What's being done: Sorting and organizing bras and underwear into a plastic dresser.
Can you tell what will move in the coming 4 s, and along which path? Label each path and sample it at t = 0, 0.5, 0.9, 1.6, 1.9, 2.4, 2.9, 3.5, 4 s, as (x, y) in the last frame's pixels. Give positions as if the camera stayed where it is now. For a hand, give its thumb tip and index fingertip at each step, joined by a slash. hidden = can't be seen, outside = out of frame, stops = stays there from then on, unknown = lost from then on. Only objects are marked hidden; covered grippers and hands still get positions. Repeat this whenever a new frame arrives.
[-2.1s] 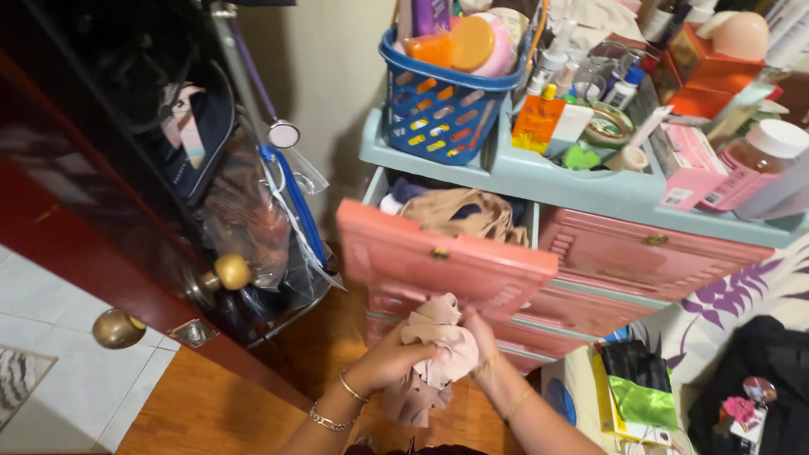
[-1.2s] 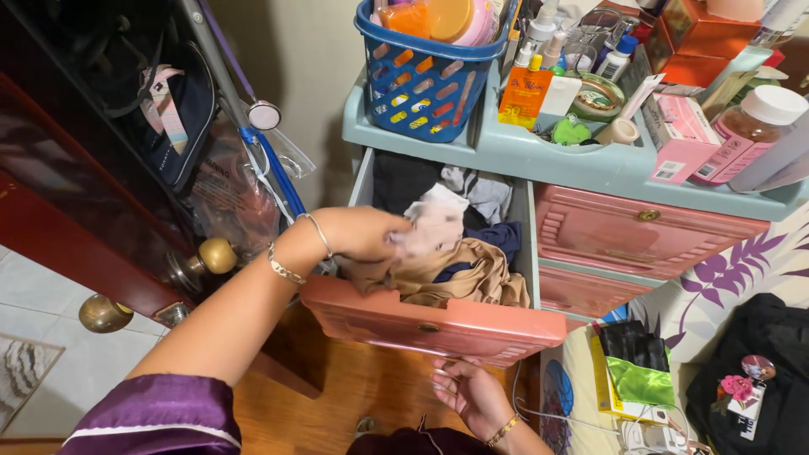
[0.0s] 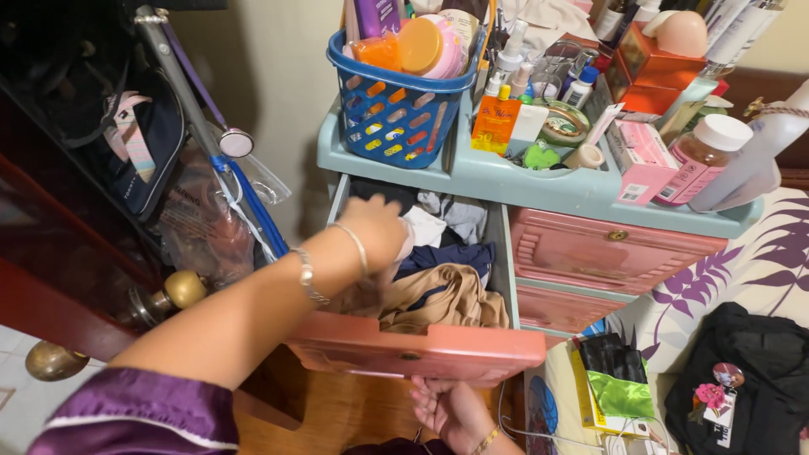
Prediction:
pink plastic drawer: (415, 322) (408, 259) (428, 231) (487, 217) hidden hidden hidden hidden hidden
pale pink underwear bundle: (386, 259) (365, 210) hidden hidden hidden hidden hidden hidden hidden
left hand: (369, 297)/(383, 244) (456, 282)/(450, 260) (460, 365)/(471, 363) outside outside outside outside outside outside
right hand: (432, 382)/(423, 374) (426, 316)/(410, 308) (438, 270)/(428, 265) (543, 449)/(535, 439) outside outside outside outside outside

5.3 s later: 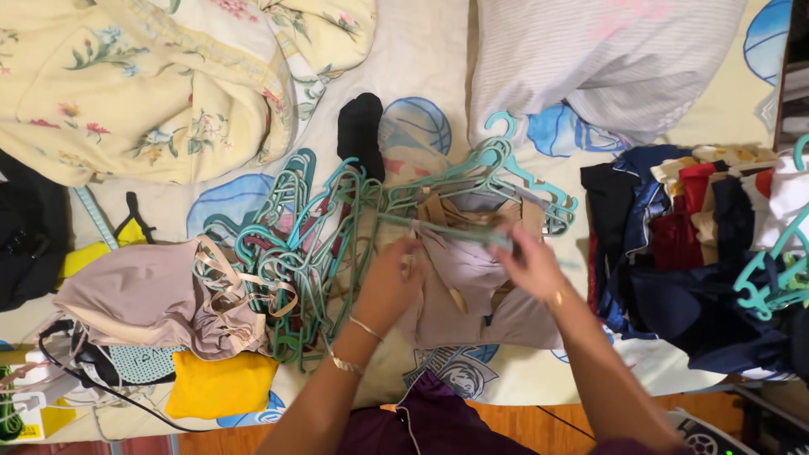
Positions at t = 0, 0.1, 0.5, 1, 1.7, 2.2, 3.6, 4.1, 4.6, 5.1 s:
lilac underwear: (461, 259) (454, 267) (446, 273) (436, 249) (458, 294) (470, 319) (468, 298) (451, 270) hidden hidden
tan underwear: (468, 212) (468, 212) (468, 212) (468, 212) (468, 212) (468, 212) (446, 233) (450, 241) (451, 268) (460, 275)
green plastic hanger: (449, 230) (454, 256) (443, 263) (447, 291) (567, 221) (519, 253) (340, 264) stops
green plastic hanger: (478, 190) (478, 190) (478, 190) (478, 190) (478, 190) (478, 190) (452, 178) (477, 243) (511, 271) (638, 233)
left hand: (428, 267)/(419, 248) (416, 261)/(401, 242) (409, 242)/(389, 233) (360, 211)/(370, 225) (451, 337)/(428, 334) (472, 353)/(459, 321) (491, 342)/(478, 336) (427, 253)/(392, 232) (386, 248)/(384, 251) (401, 269)/(386, 251)
right hand: (493, 252)/(498, 234) (499, 286)/(489, 262) (471, 307)/(469, 290) (484, 324)/(481, 309) (586, 266)/(580, 258) (544, 263)/(539, 266) (479, 199)/(488, 180) (492, 264)/(492, 254) (515, 284)/(514, 275) (587, 266)/(576, 261)

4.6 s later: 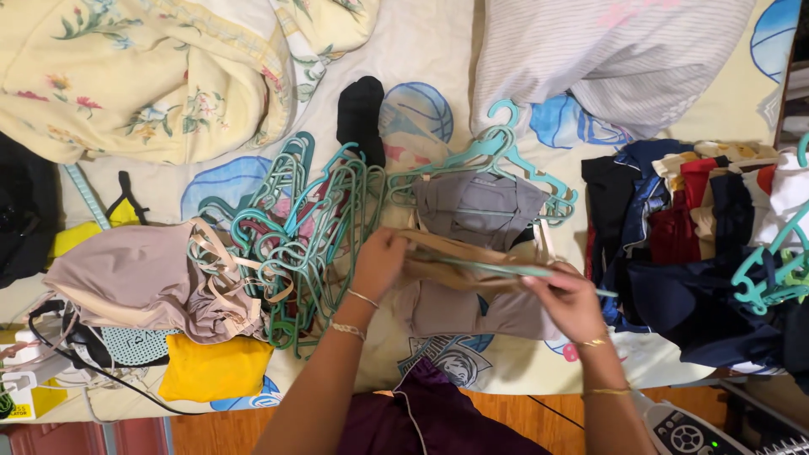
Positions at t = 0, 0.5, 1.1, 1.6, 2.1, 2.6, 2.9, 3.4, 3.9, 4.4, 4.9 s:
lilac underwear: hidden hidden (418, 300) (428, 294) (396, 411) outside outside outside outside outside hidden
tan underwear: (461, 263) (470, 270) (450, 326) (474, 317) (408, 388) outside outside outside outside hidden hidden
green plastic hanger: (518, 269) (645, 239) (590, 229) (480, 214) stops
left hand: (402, 239)/(398, 243) (415, 261)/(400, 243) (442, 391)/(431, 376) (491, 358)/(460, 357) (305, 436)/(343, 402) outside outside outside outside unknown
right hand: (529, 280)/(528, 272) (599, 266)/(589, 261) (590, 236)/(585, 233) (480, 259)/(479, 223) (457, 326)/(432, 297) outside outside outside outside outside outside

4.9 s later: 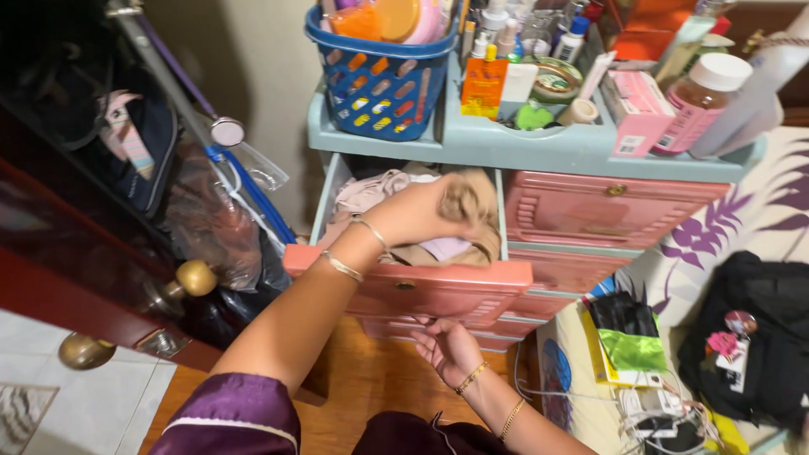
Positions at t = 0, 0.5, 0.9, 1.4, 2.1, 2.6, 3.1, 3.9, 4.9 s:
pink plastic drawer: (407, 272) (406, 274) (402, 279) (406, 282) (406, 279) (408, 232) (425, 205) hidden hidden
lilac underwear: (445, 248) (462, 256) (461, 245) (460, 230) (450, 234) hidden hidden hidden hidden
tan underwear: (468, 212) (478, 237) (478, 214) (479, 229) (479, 229) hidden hidden hidden hidden
left hand: (472, 229)/(472, 182) (460, 271)/(476, 267) (489, 262)/(490, 231) (470, 260)/(474, 198) (459, 248)/(458, 218) (488, 207)/(478, 208) (427, 301)/(433, 300) outside outside
right hand: (433, 329)/(427, 318) (435, 328)/(433, 324) (433, 332)/(426, 323) (433, 333)/(426, 327) (431, 326)/(427, 321) (428, 275)/(426, 274) (440, 228)/(431, 228) outside outside

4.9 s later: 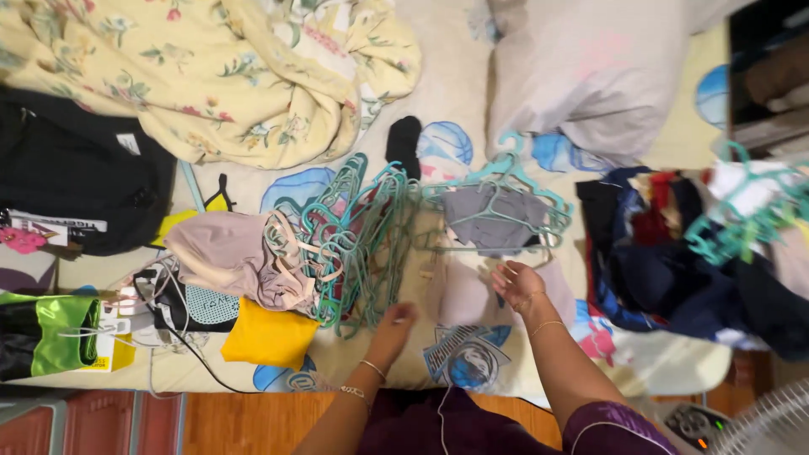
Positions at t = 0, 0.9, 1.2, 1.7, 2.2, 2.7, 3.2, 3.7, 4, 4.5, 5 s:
gray underwear: (493, 217) (493, 217) (493, 217) (505, 216) (493, 214) (487, 223) (480, 266) (452, 259) (447, 224) (479, 259) (461, 275)
green plastic hanger: (490, 221) (492, 286) (383, 235) (398, 228) (398, 228) hidden hidden hidden hidden hidden hidden
green plastic hanger: (496, 187) (496, 187) (496, 187) (515, 174) (508, 214) (510, 223) (672, 203) (505, 195) (534, 177) stops
left hand: (415, 314)/(413, 306) (351, 226)/(339, 227) (306, 233)/(314, 236) (449, 205)/(447, 197) (495, 198)/(467, 169) (435, 169)/(434, 163) (490, 281)/(501, 275) (446, 280)/(439, 279) (467, 245)/(453, 253) (476, 256)/(469, 263) (453, 279)/(449, 261)
right hand: (508, 264)/(503, 261) (509, 262)/(515, 249) (399, 220)/(404, 221) (528, 180)/(542, 167) (525, 236)/(527, 220) (564, 245)/(561, 240) (626, 202)/(637, 196) (544, 197)/(541, 190) (559, 175)/(555, 170) (537, 241)/(555, 223) (545, 218)/(562, 193)

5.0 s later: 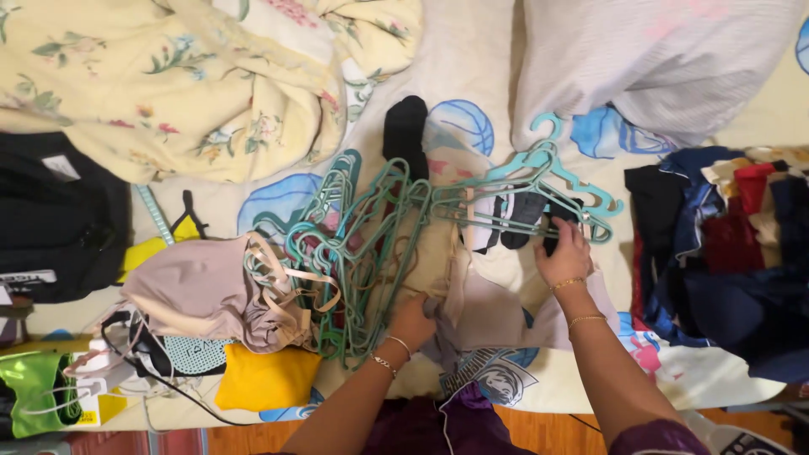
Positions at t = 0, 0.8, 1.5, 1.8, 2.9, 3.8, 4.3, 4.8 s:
gray underwear: (440, 331) (399, 333) stops
pale pink padded bra: (521, 313) (502, 312) (506, 301) (514, 304) (492, 299) (532, 291) (488, 279) (461, 224)
mauve bras with beige straps: (215, 293) (215, 293) (215, 293) (215, 293) (215, 293) (215, 293) (215, 293) (229, 309)
green plastic hanger: (521, 205) (493, 190) (339, 261) (353, 259) (353, 259) (353, 259) hidden hidden
green plastic hanger: (521, 209) (521, 209) (521, 209) (521, 209) (638, 193) (363, 265) stops
left hand: (433, 319)/(428, 295) (441, 236)/(436, 237) (463, 254)/(454, 220) (456, 237)/(450, 217) (447, 258)/(443, 221) (512, 329)/(507, 308) (460, 285)/(444, 252) (204, 322)/(189, 331)
right hand: (534, 246)/(553, 217) (558, 184)/(560, 176) (372, 215)/(347, 210) (410, 189)/(409, 152) (602, 205)/(607, 202) (532, 196)/(539, 175) (517, 263)/(520, 256) (495, 213)/(490, 188)

